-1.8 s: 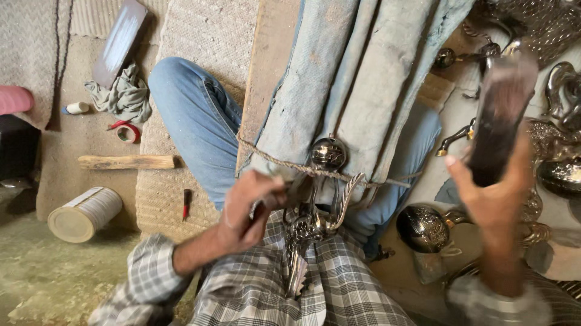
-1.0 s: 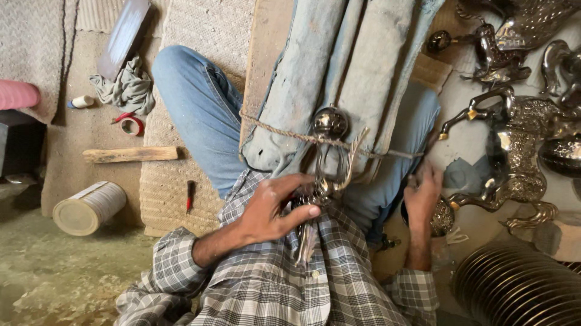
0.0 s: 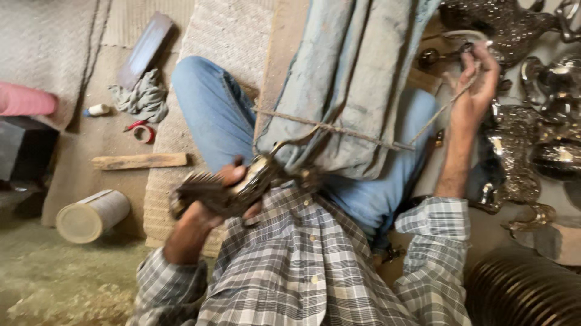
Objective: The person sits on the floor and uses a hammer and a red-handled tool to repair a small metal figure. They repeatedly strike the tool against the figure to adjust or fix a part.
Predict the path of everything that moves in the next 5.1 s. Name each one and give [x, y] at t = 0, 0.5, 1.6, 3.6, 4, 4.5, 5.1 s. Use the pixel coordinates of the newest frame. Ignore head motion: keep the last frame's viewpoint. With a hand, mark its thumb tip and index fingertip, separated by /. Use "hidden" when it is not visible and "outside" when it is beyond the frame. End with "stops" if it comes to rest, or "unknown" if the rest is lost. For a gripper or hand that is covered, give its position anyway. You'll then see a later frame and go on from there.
engraved metal horse figurine on a ball: [247, 186] [217, 200] hidden hidden hidden hidden hidden
shiny metal horse figurine on a ball: [479, 73] [479, 73] [484, 69] hidden [355, 39] [393, 49] [369, 119]
red-handled chisel: [238, 163] [188, 185] [249, 124] hidden hidden hidden hidden
twisted rope: [350, 132] [334, 135] [334, 135] [334, 135] [323, 136] [321, 190] [303, 137]
left hand: [239, 169]/[267, 182] [191, 195]/[222, 203] [267, 107]/[273, 105] [262, 59]/[267, 51] [308, 156]/[312, 126] [339, 220]/[325, 215] [313, 122]/[290, 85]
right hand: [475, 51]/[482, 29] [421, 177]/[426, 170] [495, 50]/[509, 50] unknown

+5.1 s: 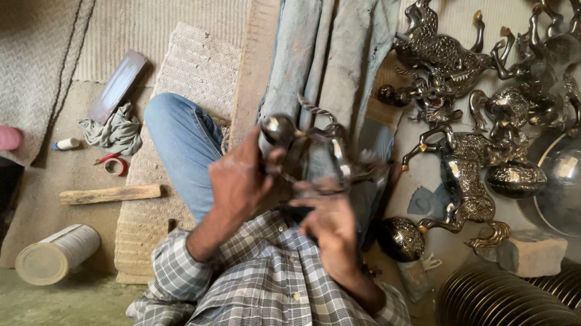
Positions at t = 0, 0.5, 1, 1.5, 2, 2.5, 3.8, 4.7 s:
dark wooden block mallet: [392, 184] [392, 184] [392, 184] [392, 184] [392, 184] [392, 184] [391, 189] [439, 234]
shiny metal horse figurine on a ball: [334, 154] [302, 165] [304, 162] [309, 153] [318, 153] [316, 149] [316, 149] [314, 161]
red-handled chisel: hidden hidden [217, 176] [219, 165] [221, 153] [224, 141] hidden [335, 130]
twisted rope: [272, 172] [246, 178] [253, 162] [286, 252] [292, 204] [317, 167] [337, 167] [337, 167]
left hand: [283, 157]/[260, 123] [244, 190]/[251, 170] [239, 162]/[241, 158] [265, 254]/[270, 250] [279, 212]/[279, 197] [239, 136]/[231, 131] [289, 167]/[289, 132] [337, 144]/[349, 116]
right hand: [314, 212]/[317, 187] [305, 212]/[317, 183] [309, 196]/[311, 171] [316, 193]/[309, 168] [309, 192]/[313, 171] [399, 181]/[399, 177] [381, 209]/[388, 185] [405, 220]/[437, 210]

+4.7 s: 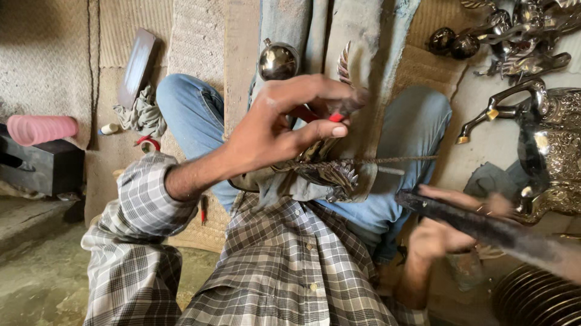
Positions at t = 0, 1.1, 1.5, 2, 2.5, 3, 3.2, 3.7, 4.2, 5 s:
dark wooden block mallet: [495, 234] [530, 131] [566, 164] [465, 109] [516, 170] [478, 110] [473, 88] [449, 74] [421, 58] [410, 76]
shiny metal horse figurine on a ball: [320, 149] [327, 142] [330, 142] [328, 149] [331, 162] [326, 143] [328, 143] stops
red-handled chisel: [339, 114] [325, 107] [327, 111] [353, 120] [374, 148] [312, 114] [311, 116] [308, 119] [309, 118] [318, 116]
left hand: [343, 132]/[356, 95] [334, 128]/[323, 79] [335, 129]/[330, 83] [352, 130]/[363, 94] [342, 141]/[392, 131] [328, 131]/[308, 88] [326, 130]/[301, 94] [323, 132]/[299, 96] [320, 132]/[299, 99] [326, 130]/[316, 89]
right hand: [450, 211]/[497, 203] [478, 180]/[511, 161] [520, 172]/[535, 177] [489, 179]/[509, 135] [454, 201]/[508, 170] [484, 168]/[530, 121] [491, 160]/[526, 106] [540, 151]/[551, 156] [491, 126]/[488, 80] [495, 132]/[443, 63]

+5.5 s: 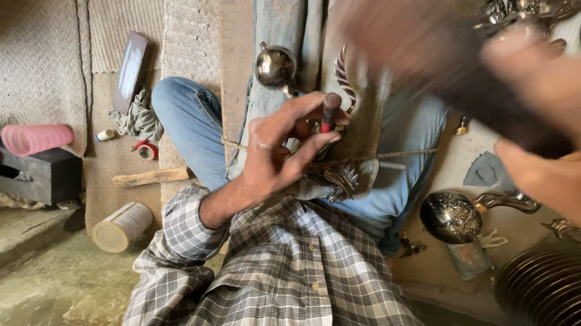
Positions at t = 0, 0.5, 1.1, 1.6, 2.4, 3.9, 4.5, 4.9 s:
dark wooden block mallet: [449, 77] [437, 116] [443, 145] [502, 177] [470, 176] [416, 97] [471, 171] [531, 116]
shiny metal horse figurine on a ball: [327, 149] [327, 155] [331, 160] [332, 164] [318, 151] [323, 148] [323, 152] [326, 155]
red-handled chisel: [328, 120] [346, 125] [367, 141] [375, 159] [338, 110] [314, 127] [343, 107] [345, 116]
left hand: [327, 135]/[328, 96] [341, 138]/[351, 104] [353, 145]/[386, 128] [344, 149]/[401, 147] [341, 125]/[358, 85] [320, 139]/[310, 103] [346, 122]/[350, 81] [347, 132]/[355, 81]
right hand: [493, 134]/[486, 48] [468, 163]/[489, 85] [444, 186]/[485, 158] [419, 199]/[459, 182] [428, 194]/[489, 177] [495, 141]/[468, 65] [407, 170]/[426, 166] [454, 164]/[503, 138]

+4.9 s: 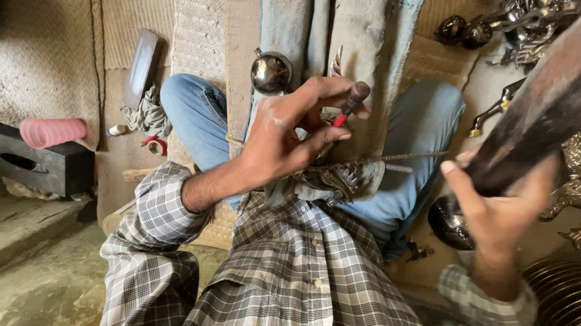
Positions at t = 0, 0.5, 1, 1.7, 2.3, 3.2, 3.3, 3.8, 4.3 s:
dark wooden block mallet: [531, 118] [548, 138] [455, 107] [455, 156] [441, 183] [454, 192] [453, 196] [473, 266] [426, 203]
shiny metal horse figurine on a ball: [325, 152] [325, 152] [324, 154] [324, 163] [318, 166] [316, 166] [313, 165] [309, 158] [313, 168]
red-handled chisel: [344, 115] [340, 113] [359, 117] [376, 139] [374, 156] [375, 160] [373, 168] [366, 183] [372, 169]
left hand: [346, 131]/[353, 82] [341, 130]/[349, 86] [345, 129]/[372, 94] [353, 135]/[392, 119] [352, 159]/[395, 146] [354, 156]/[393, 155] [357, 168]/[399, 169] [349, 185]/[393, 196] [353, 171]/[391, 169]
right hand: [453, 164]/[503, 139] [486, 153]/[509, 145] [464, 168]/[494, 97] [423, 198]/[471, 151] [405, 207]/[457, 177] [397, 209]/[453, 194] [399, 209]/[454, 200] [405, 224]/[458, 238] [407, 215]/[458, 208]

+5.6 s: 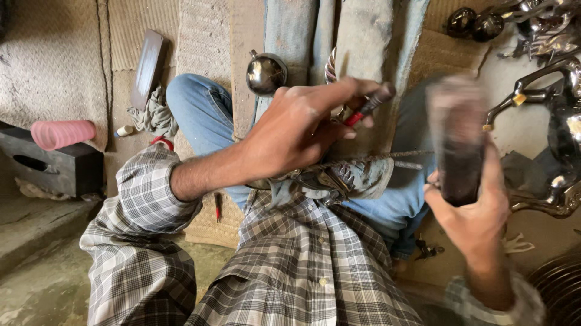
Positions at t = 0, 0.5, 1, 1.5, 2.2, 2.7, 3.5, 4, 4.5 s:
dark wooden block mallet: [458, 140] [489, 160] [448, 135] [489, 146] [428, 173] [452, 194] [416, 202] [452, 136] [428, 105]
shiny metal horse figurine on a ball: [325, 154] [321, 151] [320, 155] [321, 161] [318, 173] [312, 174] [309, 172] [313, 146] [313, 147]
red-handled chisel: [360, 113] [352, 122] [357, 128] [362, 137] [372, 145] [374, 166] [368, 178] [294, 129] [291, 136]
left hand: [348, 123]/[374, 92] [344, 133]/[361, 96] [344, 131]/[369, 107] [355, 144]/[382, 120] [355, 146]/[384, 132] [353, 172]/[359, 158] [355, 173]/[394, 176] [310, 138]/[286, 114] [306, 145]/[275, 123]
right hand: [434, 184]/[467, 147] [423, 188]/[494, 165] [446, 183]/[489, 142] [448, 190]/[494, 159] [403, 212]/[446, 175] [385, 222]/[446, 193] [382, 218]/[426, 206] [450, 170]/[495, 151] [460, 176]/[474, 125]

